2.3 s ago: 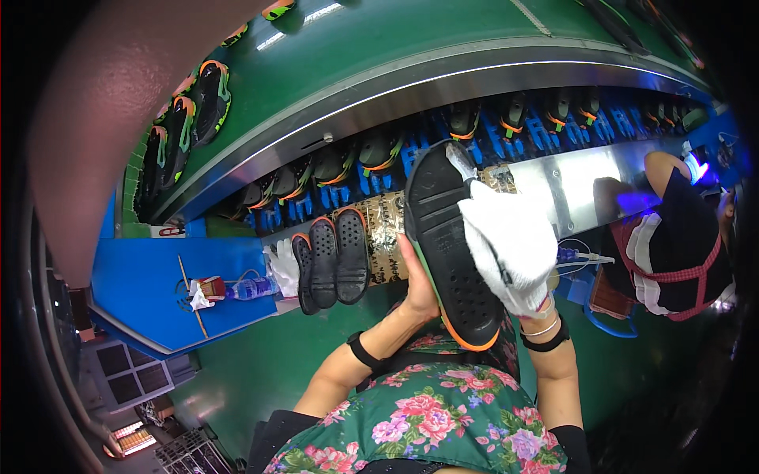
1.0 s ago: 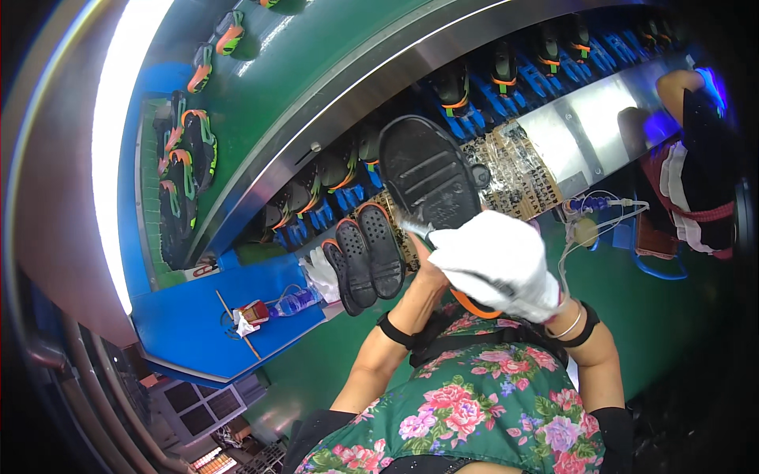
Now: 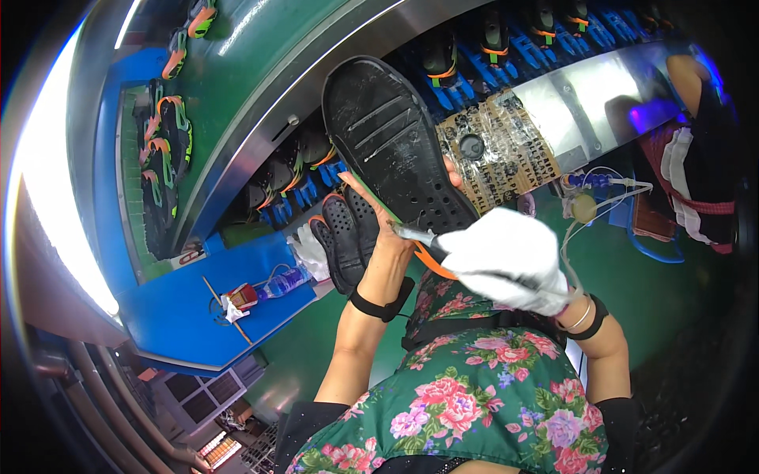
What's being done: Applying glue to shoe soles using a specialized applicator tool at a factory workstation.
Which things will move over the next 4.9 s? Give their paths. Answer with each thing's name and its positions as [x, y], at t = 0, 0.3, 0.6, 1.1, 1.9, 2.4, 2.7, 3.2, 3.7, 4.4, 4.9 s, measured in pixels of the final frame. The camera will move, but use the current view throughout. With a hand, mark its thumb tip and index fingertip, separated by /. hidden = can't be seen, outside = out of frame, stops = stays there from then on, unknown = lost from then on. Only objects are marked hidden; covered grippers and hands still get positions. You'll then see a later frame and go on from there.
glue brush applicator with tube: [429, 239] [436, 241] [442, 237] [460, 234] [450, 241] [475, 226] [468, 244] [466, 266] [470, 255] [487, 200] [493, 136]
black sole with orange trim: [401, 166] [389, 156] [381, 149] [367, 147] [395, 135] [408, 127] [420, 129] [457, 159] [448, 181] [439, 197] [470, 184]
left hand: [332, 179]/[436, 150] [319, 177]/[419, 134] [308, 182]/[414, 131] [302, 191]/[409, 117] [304, 172]/[421, 103] [321, 152]/[435, 99] [323, 151]/[441, 93] [382, 130]/[478, 134] [391, 142]/[462, 151] [388, 197]/[437, 184] [420, 196]/[478, 178]
right hand: [468, 268]/[454, 257] [467, 272]/[453, 261] [471, 272]/[458, 261] [483, 261]/[480, 250] [478, 275]/[468, 262] [498, 251]/[498, 243] [494, 261]/[495, 253] [495, 285]/[480, 273] [490, 256]/[484, 246] [503, 229]/[500, 215] [516, 197]/[503, 172]

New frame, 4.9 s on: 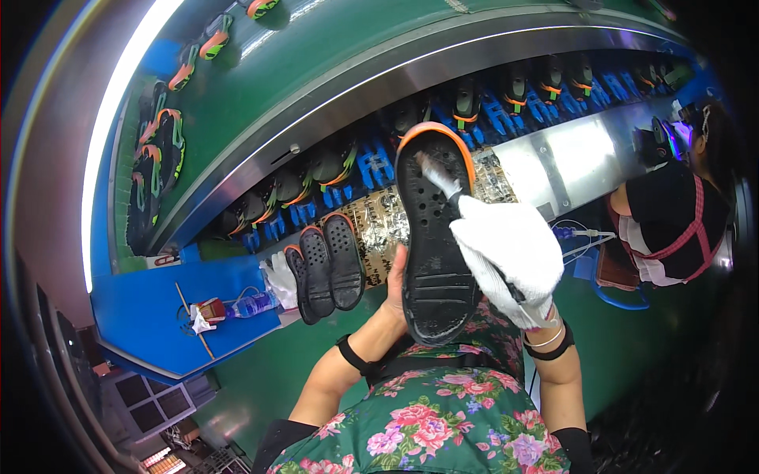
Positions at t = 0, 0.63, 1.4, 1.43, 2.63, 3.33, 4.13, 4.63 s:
glue brush applicator with tube: [455, 196] [432, 235] [441, 227] [438, 232] [426, 302] [407, 299] [387, 319] [443, 250]
black sole with orange trim: [436, 235] [430, 218] [403, 173] [404, 172] [420, 191] [418, 193] [367, 226] [187, 193]
left hand: [389, 241]/[445, 229] [391, 230]/[446, 223] [363, 191]/[446, 161] [360, 189]/[444, 157] [352, 186]/[443, 171] [364, 198]/[415, 189] [338, 228]/[396, 210] [164, 197]/[208, 143]
right hand: [471, 250]/[459, 228] [459, 254]/[458, 250] [451, 276]/[448, 255] [446, 278]/[441, 259] [450, 315]/[446, 304] [435, 316]/[426, 310] [419, 327]/[404, 320] [466, 258]/[462, 243]

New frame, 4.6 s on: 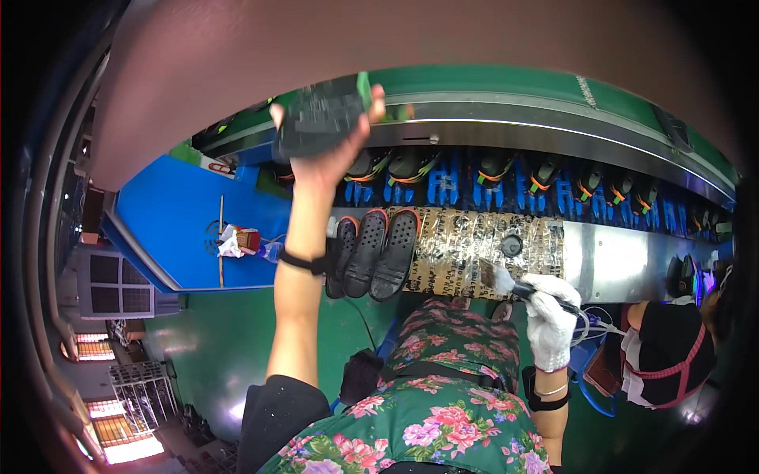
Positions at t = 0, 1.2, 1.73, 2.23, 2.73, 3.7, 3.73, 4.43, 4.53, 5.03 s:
glue brush applicator with tube: [518, 288] [435, 299] [477, 296] [525, 249] [567, 284] [535, 292] [538, 292] [563, 308] [572, 313] [592, 323]
black sole with orange trim: [328, 116] [317, 72] stops
black sole with orange trim: [365, 252] [359, 234] [470, 257] [467, 270] [410, 162] [420, 50] stops
black sole with orange trim: [395, 254] [395, 254] [395, 254] [395, 254] [395, 254] [422, 237] [431, 233] [551, 55] [589, 74] [589, 74]
black sole with orange trim: [672, 128] [672, 128] [672, 128] [672, 128] [672, 128] [672, 128] [672, 128] [672, 128] [672, 128] [713, 177]
left hand: [277, 106]/[355, 83] [358, 278]/[354, 250] [404, 280]/[457, 270] [415, 289]/[474, 280] [311, 209]/[420, 160] [425, 280]/[396, 231] [433, 283]/[402, 229] [490, 55]/outside [528, 55]/[519, 4] [642, 132]/[639, 114]
right hand: [533, 302]/[536, 288] [453, 333]/[447, 320] [494, 305]/[494, 288] [539, 268]/[539, 258] [577, 308]/[585, 299] [544, 300]/[546, 289] [547, 301]/[549, 289] [569, 321]/[572, 310] [577, 326]/[582, 313] [591, 338]/[600, 325]

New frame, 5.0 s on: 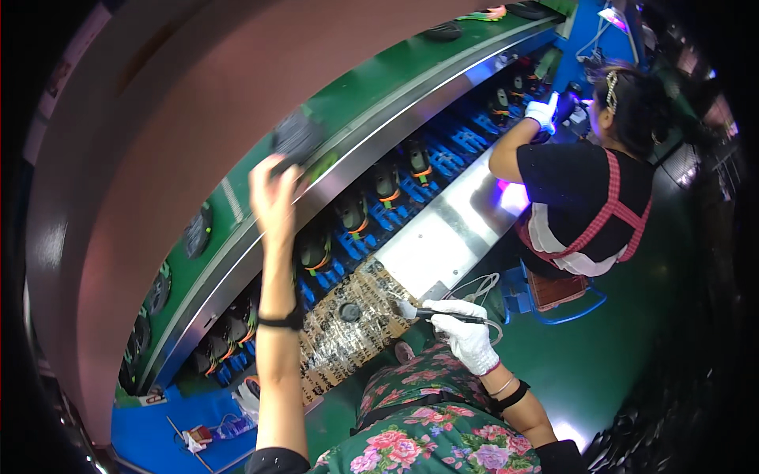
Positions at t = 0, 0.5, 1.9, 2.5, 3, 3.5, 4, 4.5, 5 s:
glue brush applicator with tube: [422, 313] [374, 314] [330, 298] [324, 336] [342, 328] [343, 359] [355, 349] [361, 347] [365, 349]
black sole with orange trim: [301, 140] [310, 349] [356, 329] [348, 324] [341, 323] [324, 318] [314, 307] [301, 301] [290, 300]
left hand: [292, 171]/[283, 160] [241, 300]/[246, 295] [309, 342]/[342, 308] [315, 338]/[360, 311] [298, 335]/[355, 305] [290, 329]/[357, 313] [270, 325]/[339, 293] [256, 326]/[326, 288] [253, 329]/[319, 287]
right hand: [436, 321]/[433, 306] [394, 325]/[390, 308] [357, 335]/[336, 316] [354, 361]/[332, 346] [367, 359]/[344, 349] [373, 373]/[355, 365] [377, 370]/[362, 365] [383, 363]/[371, 355] [388, 362]/[378, 353]

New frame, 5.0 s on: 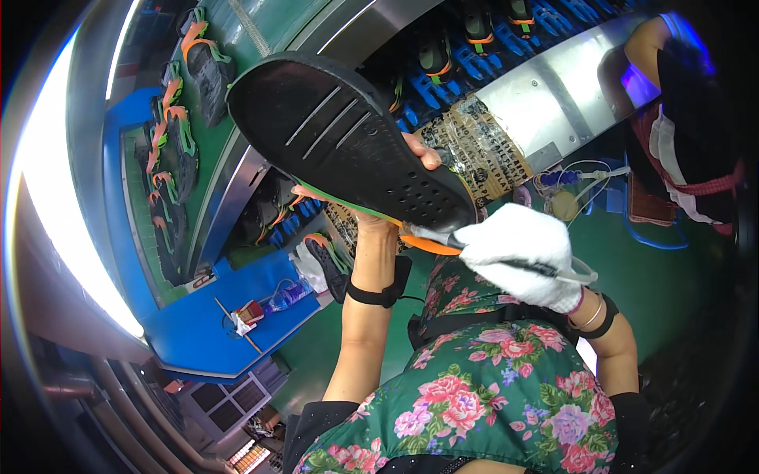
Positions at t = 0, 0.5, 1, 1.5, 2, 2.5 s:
glue brush applicator with tube: [453, 239] [459, 237] [451, 240] [470, 236] [448, 263] [442, 264]
black sole with orange trim: [351, 154] [343, 146] [366, 140] [368, 147] [384, 144] [426, 148]
left hand: [298, 196]/[395, 136] [311, 183]/[397, 140] [297, 190]/[399, 107] [304, 188]/[404, 112] [293, 176]/[412, 120] [334, 140]/[435, 118]
right hand: [480, 264]/[471, 251] [487, 264]/[476, 249] [471, 279]/[459, 264] [488, 262]/[485, 251] [480, 279]/[467, 268] [474, 282]/[454, 274]

